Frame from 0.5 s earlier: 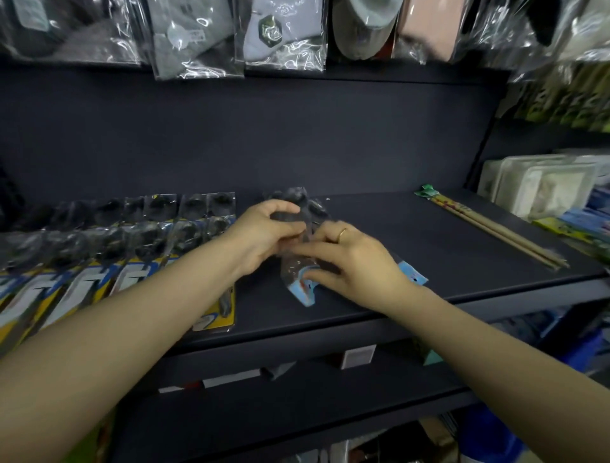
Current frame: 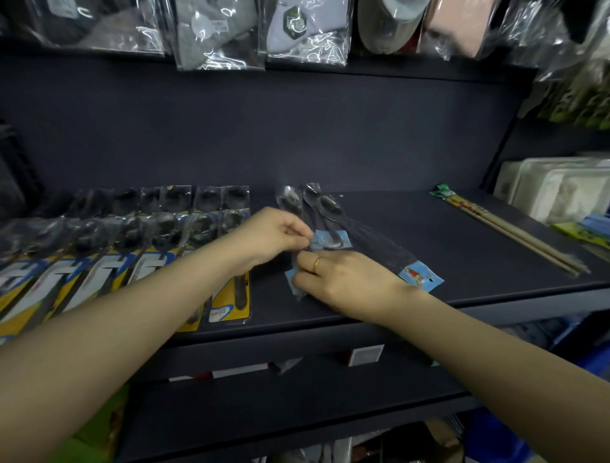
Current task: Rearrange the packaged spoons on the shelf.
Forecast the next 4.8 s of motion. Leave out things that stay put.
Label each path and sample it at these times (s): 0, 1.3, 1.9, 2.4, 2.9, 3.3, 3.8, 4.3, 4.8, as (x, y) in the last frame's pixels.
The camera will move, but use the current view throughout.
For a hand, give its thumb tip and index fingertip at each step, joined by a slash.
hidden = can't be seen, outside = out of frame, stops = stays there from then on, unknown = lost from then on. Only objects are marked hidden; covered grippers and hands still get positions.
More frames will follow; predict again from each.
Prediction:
packaged metal spoon with blue label: (301, 256) (302, 227) (310, 253) (318, 263) (321, 264) (321, 264) (321, 264) (311, 261) (313, 261)
packaged metal spoon with blue label: (374, 241) (374, 241) (374, 241) (373, 241) (388, 226) (373, 208) (350, 228) (342, 257) (343, 260)
left hand: (308, 243)/(314, 236) (290, 282)/(314, 268) (319, 297)/(321, 243) (344, 277)/(333, 237) (381, 197)/(381, 202) (373, 193)/(375, 196) (336, 226)/(331, 226) (331, 304)/(328, 247) (351, 288)/(338, 235)
right hand: (317, 279)/(311, 282) (312, 256)/(317, 262) (344, 244)/(360, 234) (368, 236)/(383, 241) (381, 212)/(388, 216) (379, 245)/(368, 218) (362, 235)/(357, 250) (348, 298)/(340, 271) (357, 290)/(345, 269)

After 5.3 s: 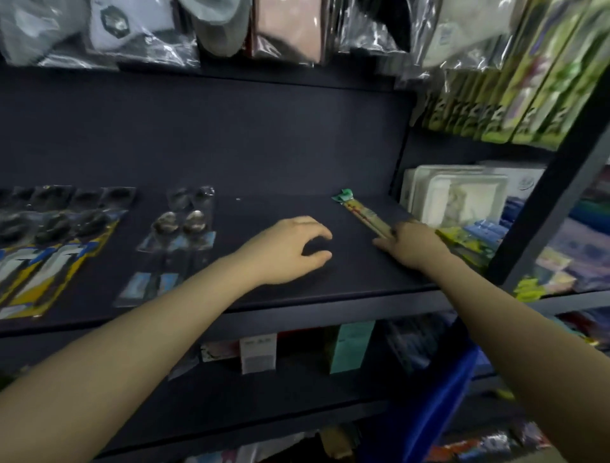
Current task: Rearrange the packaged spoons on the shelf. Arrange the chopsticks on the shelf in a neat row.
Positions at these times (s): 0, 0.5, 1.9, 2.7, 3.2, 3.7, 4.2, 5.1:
wooden chopstick pack with green tab: (379, 227) (383, 214) (365, 224) (345, 234) (358, 220) (365, 229) (375, 250) (360, 240)
wooden chopstick pack with green tab: hidden (385, 213) (372, 224) (380, 219) (385, 220) (385, 220) (385, 232) (382, 224)
wooden chopstick pack with green tab: hidden (395, 212) (416, 210) stops
left hand: (333, 252)/(336, 235) (382, 207)/(384, 220) (374, 205)/(372, 212) (354, 219)/(348, 222) (351, 227)/(344, 197) (382, 241)/(369, 215) (389, 257)/(378, 226) (355, 212)/(345, 199)
right hand: (377, 236)/(397, 234) (376, 217)/(378, 224) (373, 223)/(373, 224) (388, 213)/(383, 202) (359, 235)/(364, 225) (393, 230)/(401, 213) (394, 253)/(382, 229) (367, 254)/(360, 224)

